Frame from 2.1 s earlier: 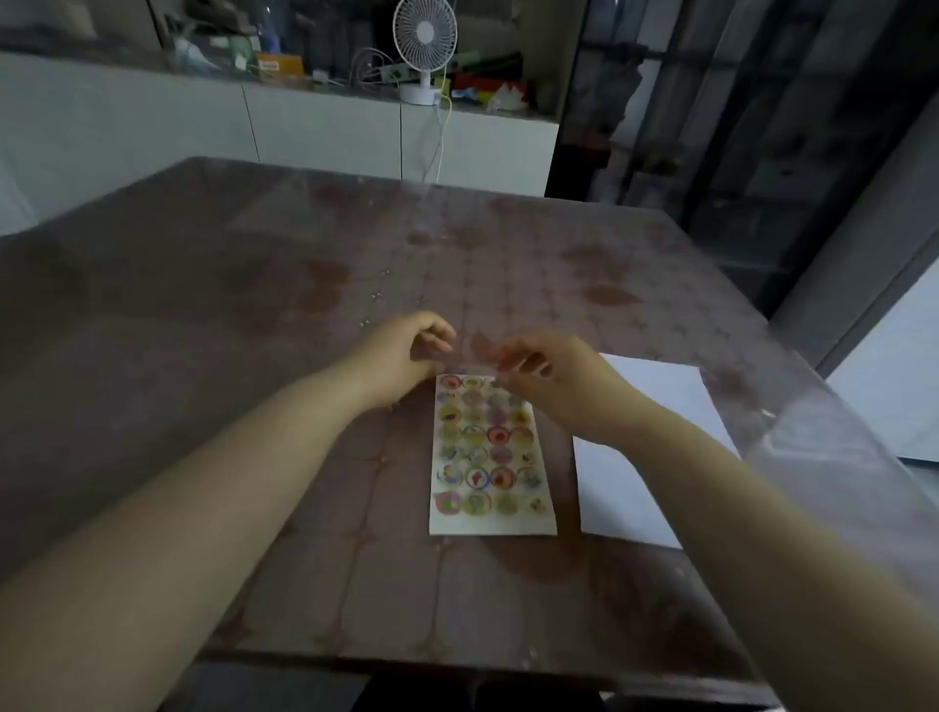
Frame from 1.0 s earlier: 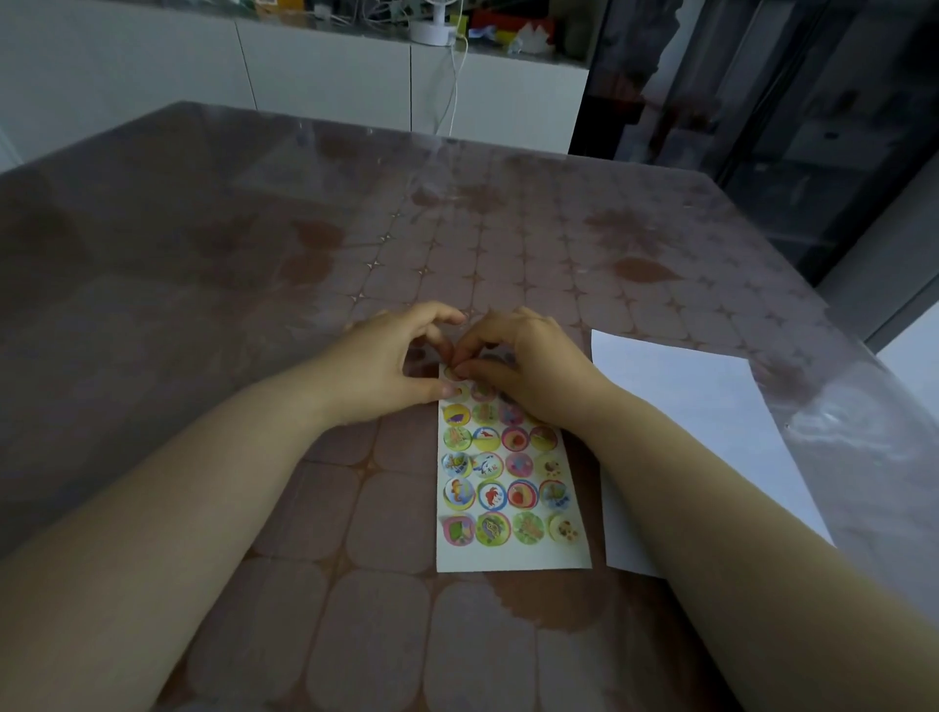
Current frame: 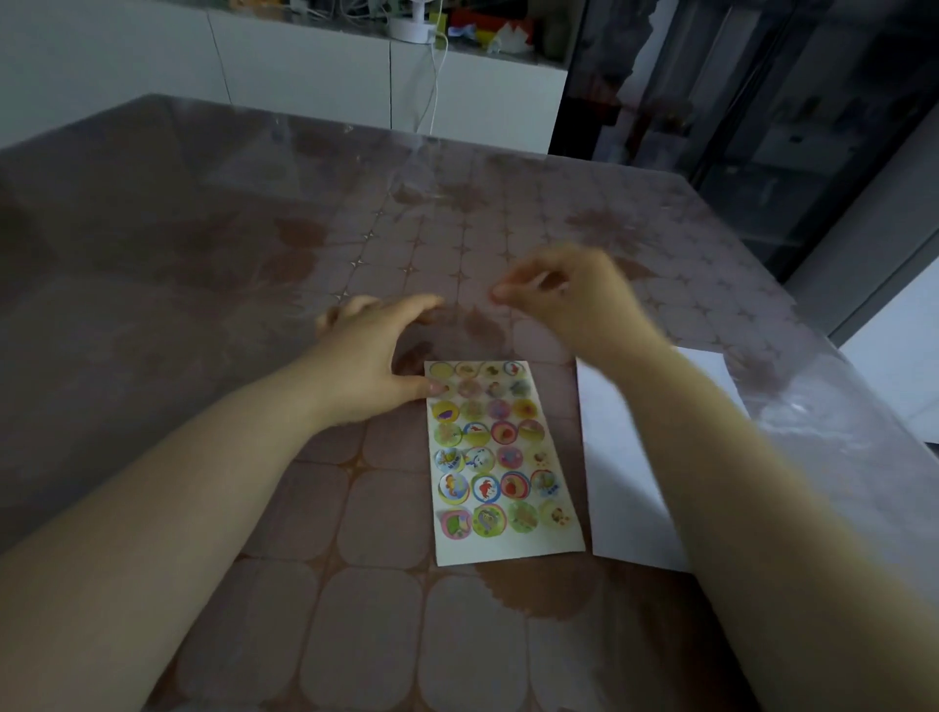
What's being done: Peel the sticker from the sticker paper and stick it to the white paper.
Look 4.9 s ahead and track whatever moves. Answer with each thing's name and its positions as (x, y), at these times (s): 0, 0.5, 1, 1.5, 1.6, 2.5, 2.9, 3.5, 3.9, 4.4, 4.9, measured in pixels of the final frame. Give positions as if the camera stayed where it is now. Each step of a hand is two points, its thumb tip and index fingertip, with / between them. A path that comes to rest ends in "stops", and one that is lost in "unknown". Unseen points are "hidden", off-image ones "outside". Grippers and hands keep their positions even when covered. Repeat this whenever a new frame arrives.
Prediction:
white paper: (672, 451) (672, 451) (672, 451) (672, 451) (674, 449) (686, 467) stops
red round sticker: (496, 298) (597, 348) (601, 347) (598, 363) stops
yellow-green round sticker: (467, 370) (467, 370) (467, 370) (467, 370) (467, 370) (464, 364) (511, 324) (617, 365) stops
left hand: (448, 380)/(450, 289) (446, 359)/(455, 313) (456, 362)/(464, 319) (452, 366)/(473, 320) (454, 368)/(474, 319) (471, 377)/(473, 321) (465, 375)/(471, 321) (473, 388)/(477, 331) stops
right hand: (489, 290)/(492, 288) (587, 342)/(596, 346) (581, 342)/(599, 327) (602, 334)/(604, 311) (580, 386)/(582, 318) (462, 360)/(455, 354) (517, 323)/(509, 317) (616, 361)/(614, 353) (609, 361)/(606, 355) (606, 356)/(606, 356) (606, 349)/(613, 341)

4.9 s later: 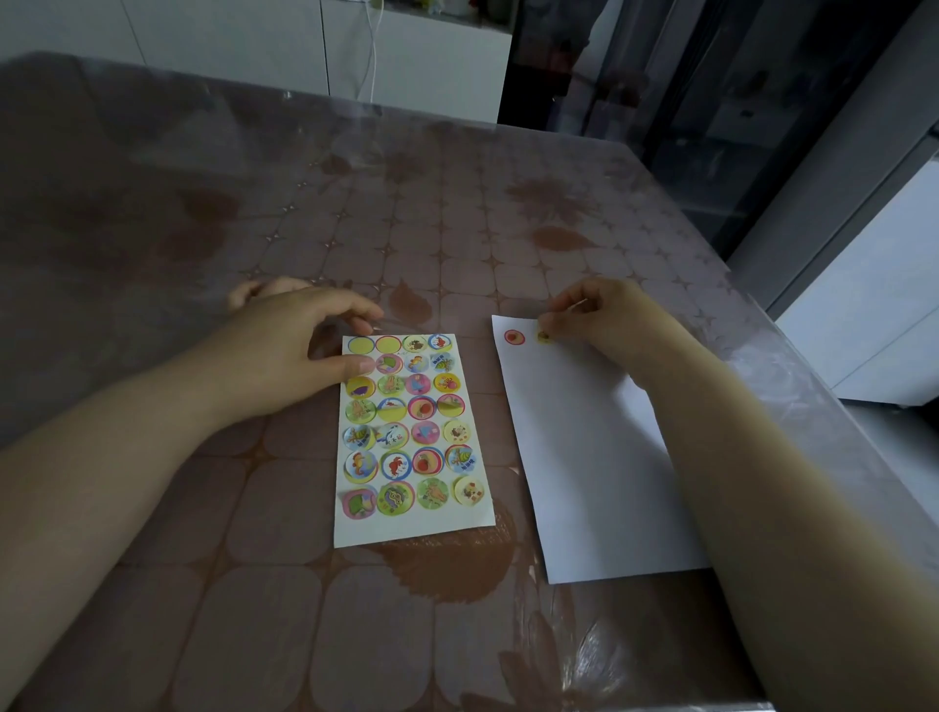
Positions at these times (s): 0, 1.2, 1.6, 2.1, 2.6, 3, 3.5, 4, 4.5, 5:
yellow and brown round sticker: (414, 344) (413, 340) (412, 338) (418, 300) (555, 311) (575, 334) stops
blue-rimmed white and red sticker: (440, 342) (440, 342) (440, 342) (440, 342) (440, 342) (440, 342) (440, 342) (440, 342) (437, 339) (448, 308)
left hand: (377, 363)/(393, 306) (403, 369)/(410, 334) (401, 373)/(408, 337) (404, 374)/(407, 345) (401, 375)/(408, 344) (406, 377)/(410, 345) (406, 375)/(413, 347) (405, 363)/(409, 342) (406, 355)/(436, 344) (411, 367)/(440, 351)
right hand: (538, 320)/(547, 312) (418, 342)/(409, 328) (414, 326)/(412, 321) (429, 291)/(427, 304) (550, 307)/(549, 297) (566, 327)/(566, 326) (567, 329)/(580, 307) (557, 286)/(563, 297) (444, 342)/(435, 334) (454, 298)/(451, 306)

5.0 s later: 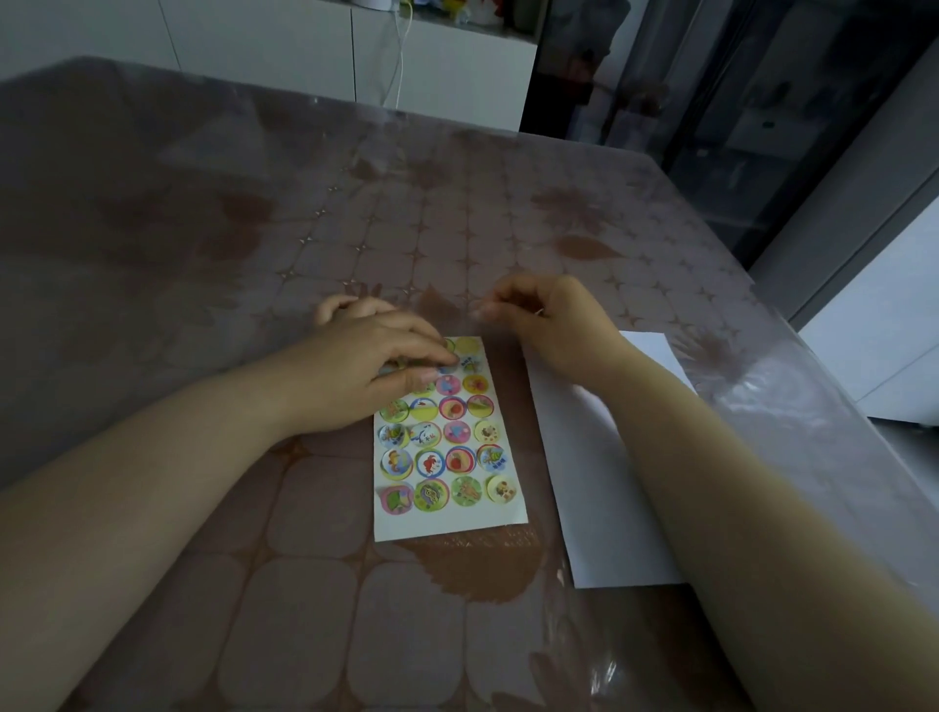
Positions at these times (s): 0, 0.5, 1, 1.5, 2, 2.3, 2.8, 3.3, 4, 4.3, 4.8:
blue-rimmed white and red sticker: (478, 314) (631, 329) (641, 341) (633, 346) stops
pale blue and orange sticker: hidden hidden hidden hidden (390, 367) (389, 367) (387, 367) (384, 366) (505, 295) (539, 368) (547, 366)
left hand: (445, 371)/(469, 356) (447, 377)/(468, 356) (447, 379)/(469, 358) (443, 380)/(467, 357) (401, 355)/(429, 312) (385, 389)/(408, 319) (413, 392)/(400, 345) (402, 384)/(398, 363) (399, 379)/(412, 326) (395, 363)/(409, 293) (396, 355)/(411, 287)
right hand: (484, 305)/(480, 312) (627, 338)/(623, 317) (633, 333)/(634, 337) (624, 341)/(640, 319) (619, 298)/(625, 313) (424, 360)/(410, 351) (388, 363)/(380, 364) (384, 354)/(378, 359) (493, 293)/(493, 292) (533, 360)/(537, 358) (546, 355)/(544, 357)

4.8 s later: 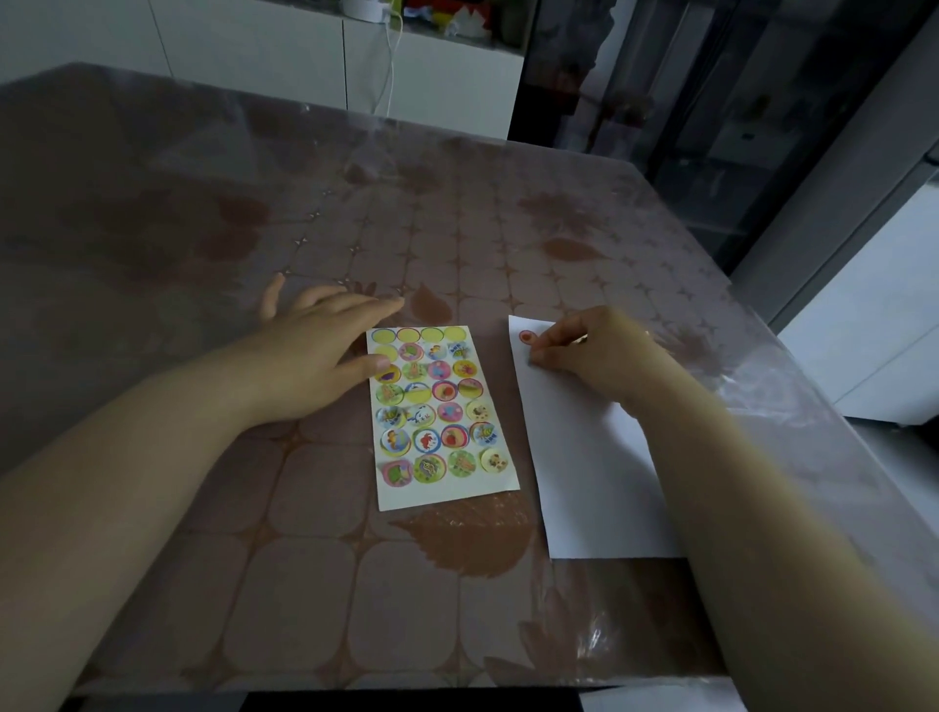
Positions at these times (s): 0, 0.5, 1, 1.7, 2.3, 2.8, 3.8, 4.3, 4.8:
pink and green round sticker: (411, 352) (411, 352) (410, 350) (485, 283) (564, 358) stops
light blue round sticker: (436, 351) (436, 351) (436, 351) (436, 351) (436, 351) (436, 351) (443, 357) (493, 287) (596, 357)
left hand: (390, 350)/(404, 285) (397, 351)/(412, 286) (403, 362)/(401, 264) (404, 364)/(414, 301) (409, 372)/(434, 328) (409, 371)/(436, 326) (427, 391)/(440, 309) (427, 391)/(440, 325) (434, 392)/(449, 339)
right hand: (534, 350)/(531, 352) (522, 344)/(528, 344) (410, 340)/(403, 329) (478, 280)/(476, 277) (558, 348)/(558, 351) (554, 354)/(563, 336) (441, 350)/(438, 347) (488, 283)/(494, 287) (585, 356)/(591, 359)

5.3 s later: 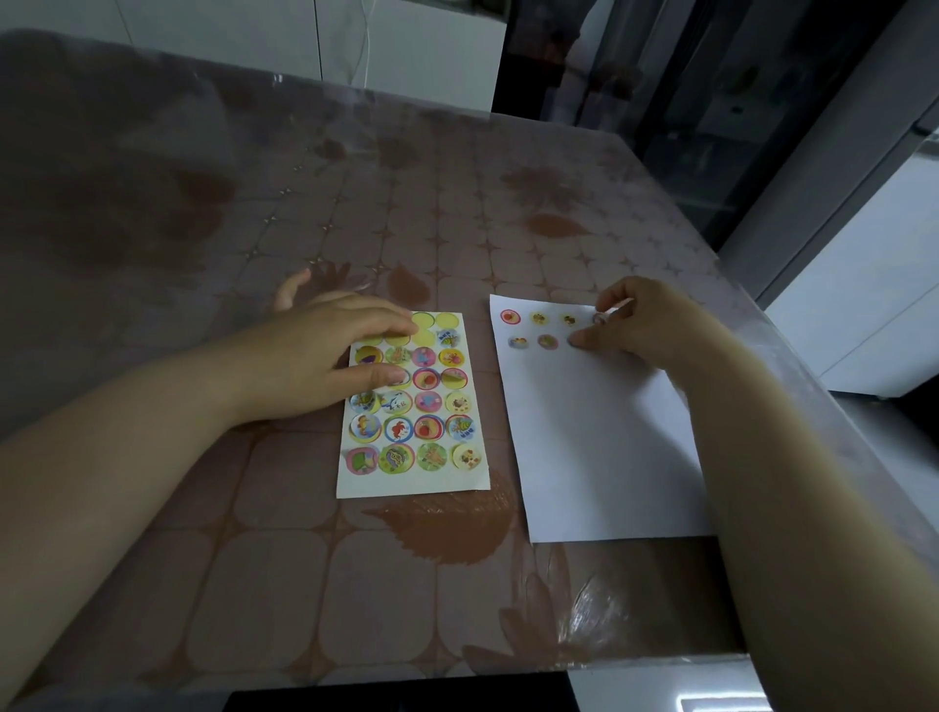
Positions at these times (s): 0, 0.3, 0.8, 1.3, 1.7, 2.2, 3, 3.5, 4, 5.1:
blue and green round sticker: (449, 338) (449, 338) (449, 337) (456, 327) (622, 328) (606, 340) (598, 340) stops
yellow and purple round sticker: (368, 355) (368, 355) (368, 355) (368, 355) (368, 355) hidden hidden (363, 352) (438, 273) (520, 355)
left hand: (406, 377)/(428, 318) (400, 372)/(424, 318) (402, 370)/(436, 321) (402, 371)/(437, 331) (405, 373)/(434, 331) (404, 361)/(423, 311) (365, 342)/(381, 267) (375, 369)/(385, 275) (371, 369)/(394, 307) (373, 367)/(401, 313)
right hand: (566, 333)/(590, 311) (566, 336)/(595, 323) (447, 332)/(441, 324) (459, 321)/(457, 322) (615, 324)/(617, 330) (595, 335)/(619, 314) (377, 337)/(366, 326) (359, 341)/(355, 346) (431, 268)/(434, 263) (514, 336)/(539, 322)

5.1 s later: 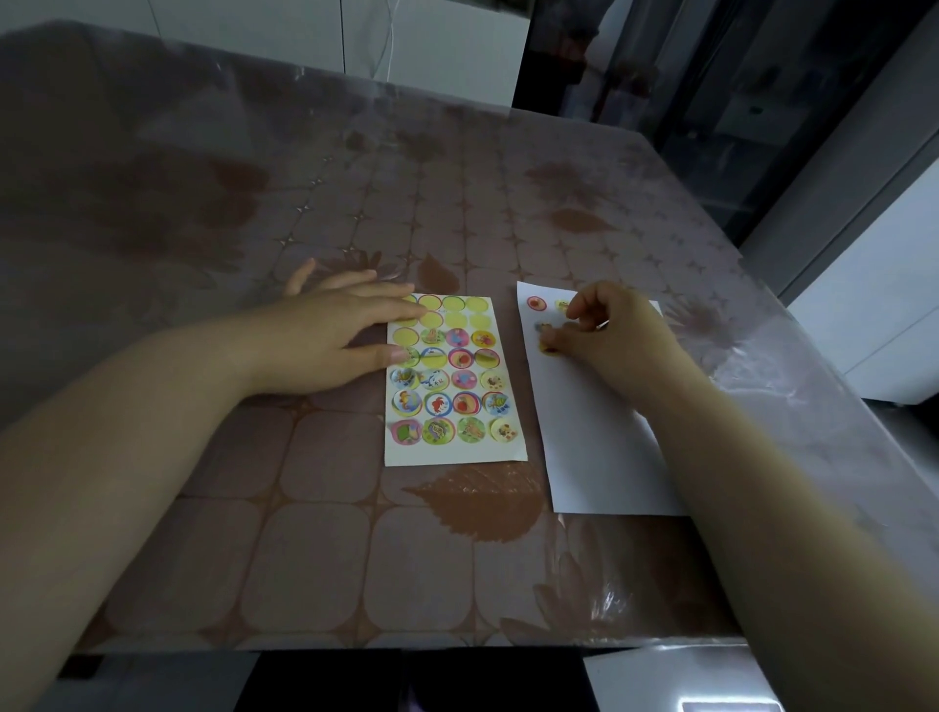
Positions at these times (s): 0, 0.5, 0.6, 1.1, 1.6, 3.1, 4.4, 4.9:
green and orange round sticker: (431, 336) (431, 336) (431, 336) (431, 336) (432, 334) (431, 329) (521, 262) (588, 343)
left hand: (409, 352)/(433, 301) (411, 346)/(431, 299) (410, 347)/(432, 300) (411, 337)/(431, 306) (437, 348)/(442, 278) (431, 351)/(430, 324) (437, 360)/(442, 302) (433, 356)/(448, 309)
right hand: (543, 328)/(568, 314) (555, 313)/(567, 309) (554, 317)/(565, 309) (438, 319)/(431, 309) (427, 327)/(424, 318) (440, 314)/(428, 315) (513, 270)/(517, 259) (574, 341)/(584, 339)

